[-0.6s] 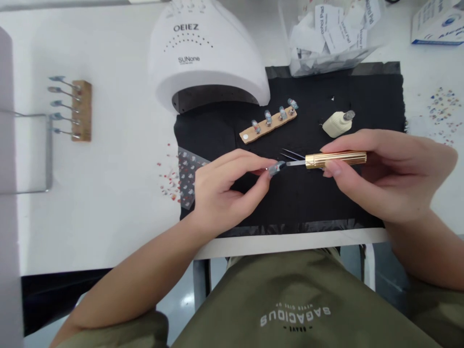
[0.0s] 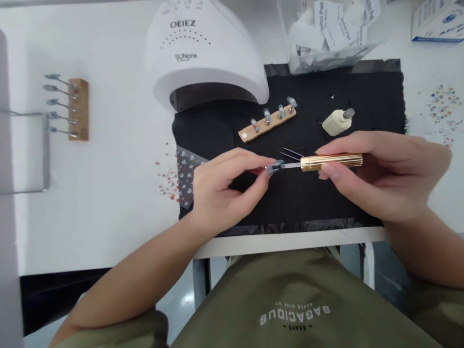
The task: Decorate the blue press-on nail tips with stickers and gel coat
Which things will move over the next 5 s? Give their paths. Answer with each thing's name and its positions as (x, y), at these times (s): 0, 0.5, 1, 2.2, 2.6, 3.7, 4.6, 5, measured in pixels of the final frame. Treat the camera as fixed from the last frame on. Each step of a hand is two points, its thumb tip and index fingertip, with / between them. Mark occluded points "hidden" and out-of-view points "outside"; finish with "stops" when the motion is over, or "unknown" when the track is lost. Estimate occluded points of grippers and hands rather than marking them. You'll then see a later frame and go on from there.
gold gel polish brush cap: (331, 162) (338, 153) (337, 157) (342, 156) (347, 152) (345, 152) (340, 156) (346, 151)
right hand: (320, 165)/(318, 161) (327, 157)/(327, 155) (324, 160)/(325, 156) (331, 159)/(328, 154) (333, 152)/(331, 153) (332, 155)/(332, 154) (327, 157)/(325, 158) (332, 153)/(330, 149)

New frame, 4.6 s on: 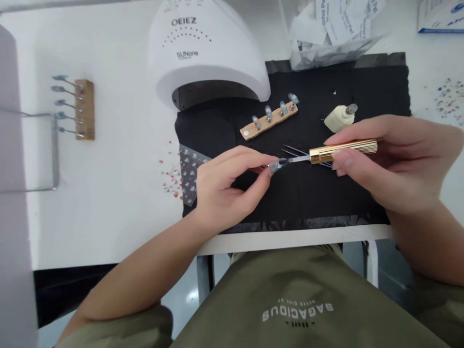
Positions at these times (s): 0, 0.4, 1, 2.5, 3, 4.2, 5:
blue press-on nail tip on metal holder: (278, 165) (277, 165) (277, 163) (275, 158) (273, 156) (266, 154) (274, 156)
gold gel polish brush cap: (342, 151) (348, 146) (339, 151) (329, 162) (335, 154) (345, 149) (332, 164)
left hand: (274, 164)/(283, 170) (272, 165)/(282, 171) (274, 164)/(282, 168) (277, 166)/(277, 164) (281, 166)/(273, 163) (281, 163)/(268, 158) (282, 165)/(277, 162)
right hand: (329, 153)/(327, 153) (335, 148)/(332, 144) (329, 150)/(324, 147) (319, 164)/(308, 165) (323, 156)/(317, 151) (330, 153)/(327, 141) (323, 168)/(307, 158)

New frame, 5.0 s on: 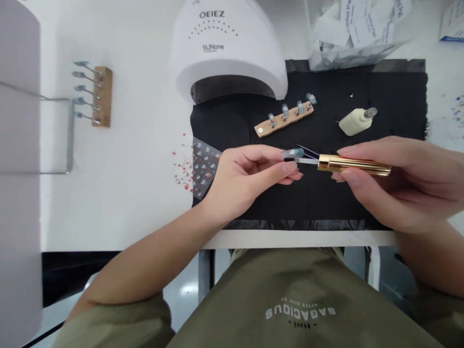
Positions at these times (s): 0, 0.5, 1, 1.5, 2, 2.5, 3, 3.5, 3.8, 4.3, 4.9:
blue press-on nail tip on metal holder: (293, 154) (290, 151) (288, 151) (292, 155) (286, 153) (297, 164) stops
gold gel polish brush cap: (353, 165) (360, 160) (366, 167) (352, 169) (368, 152) (369, 164) (364, 158) (367, 163) (354, 167) (361, 159) (359, 165)
left hand: (300, 164)/(295, 160) (299, 165)/(289, 158) (294, 161)/(291, 154) (301, 167)/(291, 159) (301, 160)/(288, 157) (286, 161)/(301, 160) (284, 159)/(296, 157) (279, 160)/(304, 161) stops
right hand: (343, 169)/(328, 158) (347, 168)/(337, 153) (351, 173)/(344, 151) (340, 173)/(326, 162) (353, 158)/(353, 140) (349, 167)/(351, 157) (346, 159)/(347, 150) (351, 165)/(350, 154) (340, 170)/(339, 161) (345, 160)/(345, 157) (337, 173)/(343, 147)

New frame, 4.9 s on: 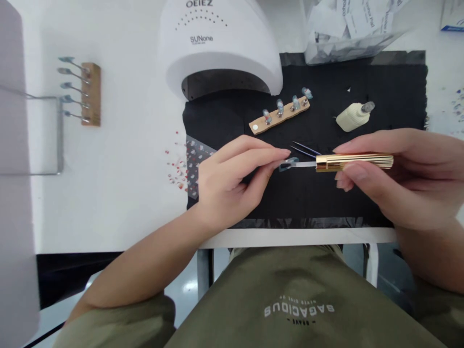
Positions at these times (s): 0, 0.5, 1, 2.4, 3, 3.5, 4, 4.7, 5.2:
blue press-on nail tip on metal holder: (289, 163) (287, 162) (288, 164) (293, 171) (294, 172) (292, 173) (294, 170) (292, 172) (291, 166)
gold gel polish brush cap: (354, 162) (359, 155) (364, 158) (364, 158) (350, 163) (361, 153) (361, 162) (359, 160) (370, 160)
left hand: (271, 155)/(290, 158) (272, 156)/(289, 159) (270, 156)/(292, 161) (270, 162)/(297, 168) (271, 163)/(303, 170) (271, 164)/(302, 171) (273, 162)/(292, 167) (271, 162)/(299, 171) (273, 159)/(292, 163)
right hand: (332, 171)/(337, 144) (340, 156)/(338, 147) (345, 159)/(351, 138) (349, 156)/(343, 153) (338, 160)/(331, 159) (342, 150)/(345, 150) (338, 167)/(343, 151) (343, 158)/(343, 158) (345, 160)/(350, 153)

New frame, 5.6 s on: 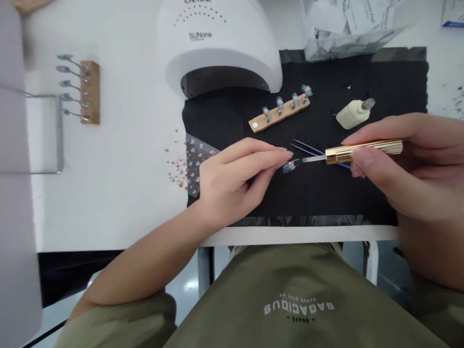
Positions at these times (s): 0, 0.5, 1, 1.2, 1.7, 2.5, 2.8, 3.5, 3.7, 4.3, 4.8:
blue press-on nail tip on metal holder: (291, 166) (288, 163) (288, 163) (290, 164) (290, 163) (289, 163) (290, 163) (267, 140) (271, 147) (285, 159) (288, 159)
gold gel polish brush cap: (363, 152) (373, 151) (381, 152) (367, 154) (379, 152) (379, 147) (370, 160) (443, 93) (461, 76) (419, 87) (395, 85)
cream gel polish bottle: (353, 114) (353, 114) (353, 114) (353, 114) (353, 114) (353, 114) (353, 114) (353, 114) (353, 114) (353, 114) (379, 105)
left hand: (273, 156)/(293, 160) (279, 156)/(294, 162) (283, 160)/(297, 163) (282, 159)/(296, 163) (282, 162)/(298, 165) (284, 162)/(296, 165) (285, 162)/(297, 164) (276, 148)/(274, 148) (280, 153)/(277, 153) (284, 162)/(289, 164) (286, 164)/(290, 165)
right hand: (344, 151)/(346, 147) (351, 153)/(351, 143) (354, 153)/(361, 138) (350, 156)/(348, 150) (358, 151)/(358, 147) (358, 147)/(359, 147) (349, 161)/(347, 158) unknown

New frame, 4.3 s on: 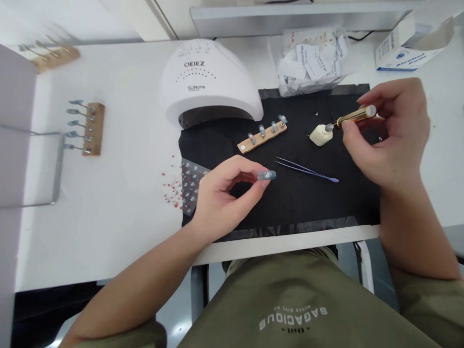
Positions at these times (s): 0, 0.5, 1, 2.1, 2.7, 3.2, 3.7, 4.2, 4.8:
blue press-on nail tip on metal holder: (267, 175) (269, 175) (270, 175) (267, 173) (265, 167) (267, 165) (274, 181) (278, 193) (279, 192)
gold gel polish brush cap: (356, 117) (342, 116) (350, 123) (347, 126) (336, 138) (312, 150) (309, 159) (315, 166) (310, 168)
cream gel polish bottle: (321, 134) (325, 133) (327, 140) (326, 141) (321, 143) (287, 176) (288, 184) stops
left hand: (266, 178)/(269, 179) (268, 179)/(271, 179) (270, 179)/(272, 179) (271, 180)/(272, 170) (272, 180)/(269, 168) (291, 194)/(272, 166) (291, 195)/(278, 178) (287, 198)/(287, 187) (280, 191)/(284, 185)
right hand: (344, 130)/(353, 106) (337, 124)/(333, 96) (336, 129)/(341, 115) (339, 142)/(335, 108) (325, 149)/(325, 142) (286, 188)/(286, 176) (313, 163)/(313, 131) (302, 164)/(331, 168) (312, 169)/(302, 166)

